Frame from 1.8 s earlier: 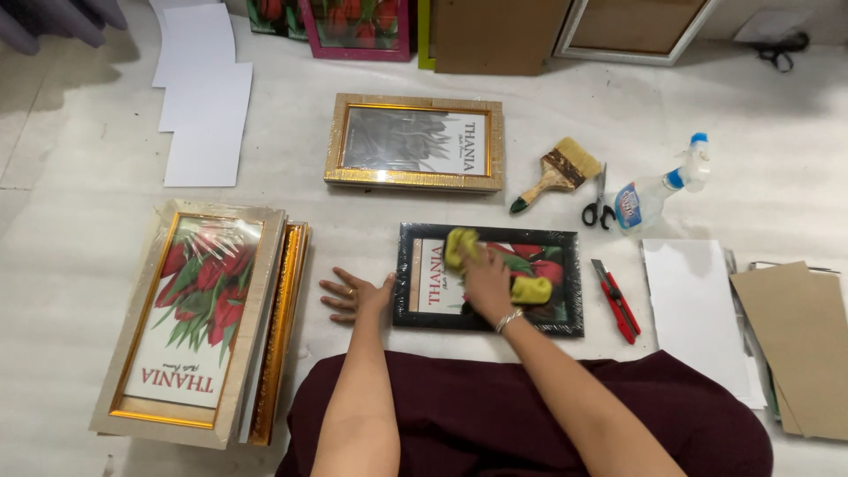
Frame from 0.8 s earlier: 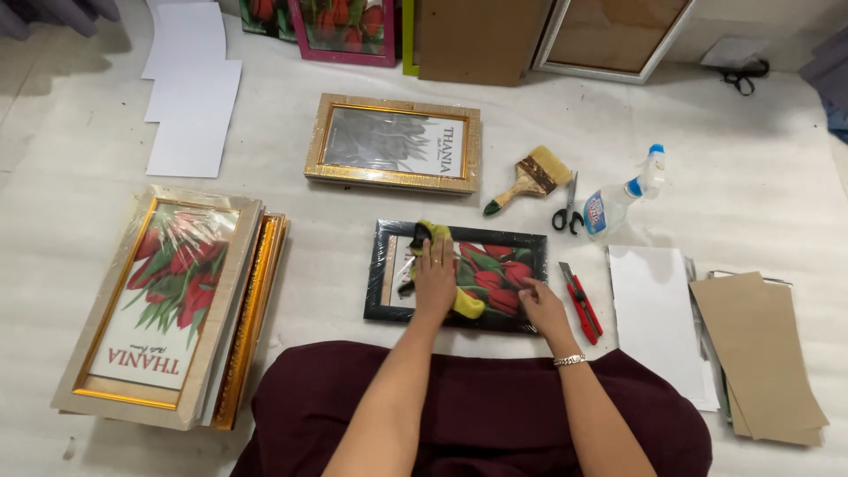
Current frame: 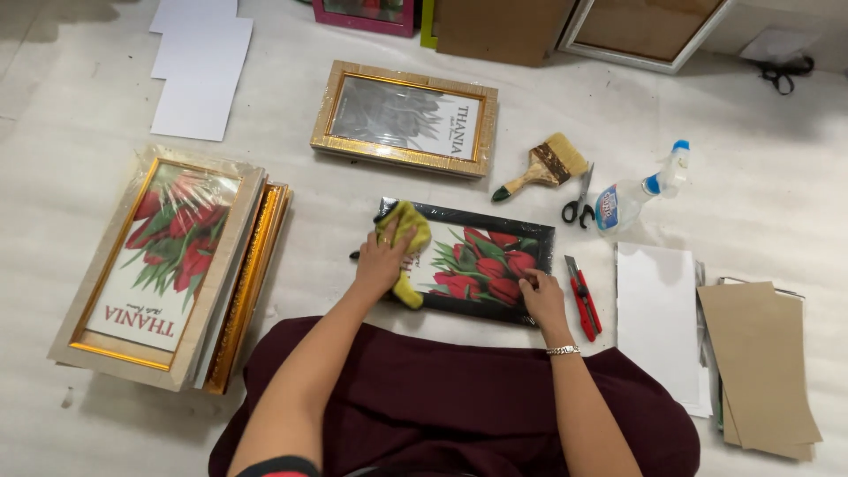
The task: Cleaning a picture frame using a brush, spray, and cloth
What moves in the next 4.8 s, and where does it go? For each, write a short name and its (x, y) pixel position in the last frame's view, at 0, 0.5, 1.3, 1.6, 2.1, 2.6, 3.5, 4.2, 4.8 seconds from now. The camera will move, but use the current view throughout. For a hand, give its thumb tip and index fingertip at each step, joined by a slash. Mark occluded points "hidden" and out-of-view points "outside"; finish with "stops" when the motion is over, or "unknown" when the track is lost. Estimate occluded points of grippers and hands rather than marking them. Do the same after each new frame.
yellow cleaning cloth with black trim: (401, 249) (393, 268) (410, 236) (402, 274) (418, 229) (405, 263) (416, 260) (447, 281) (471, 274)
left hand: (399, 255)/(412, 229) (391, 281)/(402, 251) (414, 240)/(417, 213) (402, 284)/(417, 259) (425, 231)/(424, 206) (408, 266)/(412, 239) (420, 263)/(424, 235) (456, 289)/(464, 261) (480, 277)/(487, 251)
right hand: (521, 281)/(526, 272) (523, 281)/(541, 266) stops

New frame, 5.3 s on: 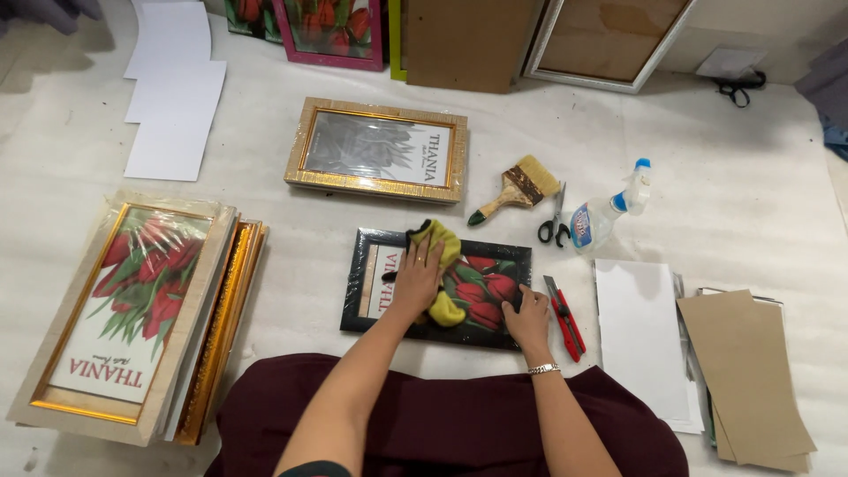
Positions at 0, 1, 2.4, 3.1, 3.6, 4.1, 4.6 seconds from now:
yellow cleaning cloth with black trim: (435, 268) (487, 277) (496, 330) (493, 321) (361, 305) (458, 314) (468, 314)
left hand: (442, 271)/(441, 242) (497, 283)/(498, 258) (511, 333)/(518, 317) (513, 329)/(516, 311) (371, 317)/(383, 298) (471, 328)/(479, 310) (478, 320)/(486, 307)
right hand: (504, 304)/(521, 287) (532, 299)/(539, 283) (546, 282)/(562, 283) (545, 278)/(559, 279) (540, 280)/(554, 281) (548, 281)/(559, 283) (549, 282)/(559, 287)

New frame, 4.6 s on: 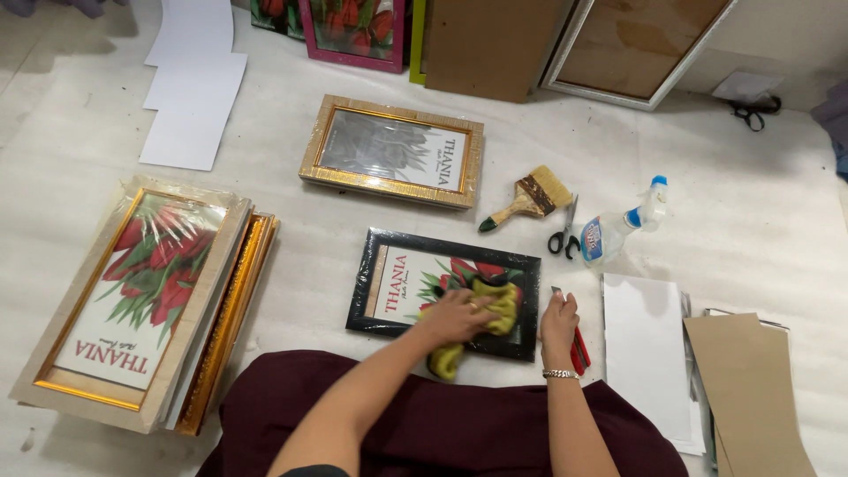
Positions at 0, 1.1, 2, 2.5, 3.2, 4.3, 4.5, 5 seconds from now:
yellow cleaning cloth with black trim: (477, 318) (501, 309) (507, 300) (418, 267) (491, 276) (444, 276) (493, 286) (465, 279)
left hand: (487, 324)/(495, 313) (513, 317)/(519, 301) (519, 305)/(514, 284) (424, 272)/(423, 254) (495, 280)/(493, 260) (450, 280)/(445, 257) (502, 294)/(500, 268) (466, 285)/(472, 265)

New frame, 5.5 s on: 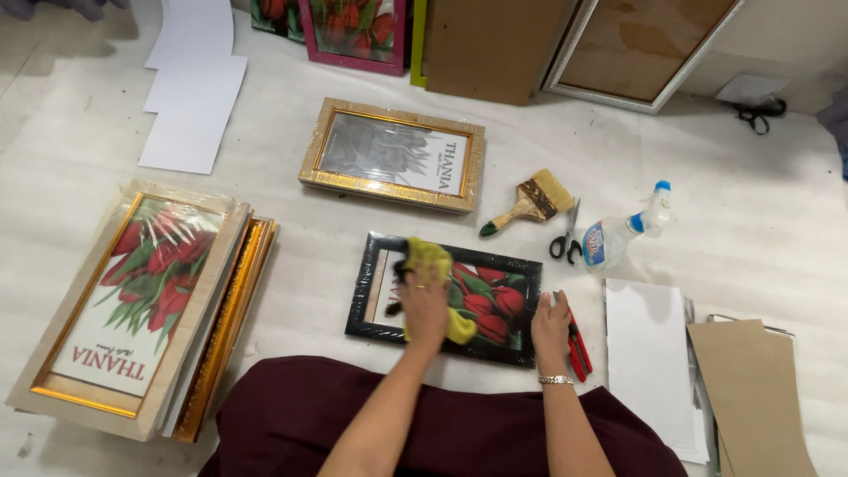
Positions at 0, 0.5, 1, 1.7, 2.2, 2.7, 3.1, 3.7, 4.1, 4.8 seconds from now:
yellow cleaning cloth with black trim: (432, 284) (474, 315) (384, 290) (462, 315) (407, 307) (502, 331) (402, 316) (427, 318) (502, 328) (386, 296)
left hand: (436, 286)/(433, 265) (472, 322)/(482, 310) (398, 296)/(399, 271) (462, 322)/(472, 317) (412, 316)/(424, 315) (509, 341)/(519, 336) (408, 324)/(413, 324) (431, 325)/(439, 327) (515, 344)/(523, 339) (393, 307)/(409, 300)
right hand: (549, 291)/(561, 293) (550, 292)/(564, 293) (550, 292)/(563, 292) (553, 290)/(565, 292) (550, 290)/(562, 292) (555, 289)/(565, 291) (552, 290)/(563, 293) (552, 289)/(564, 292) (566, 291)/(576, 295) (567, 291)/(568, 292)

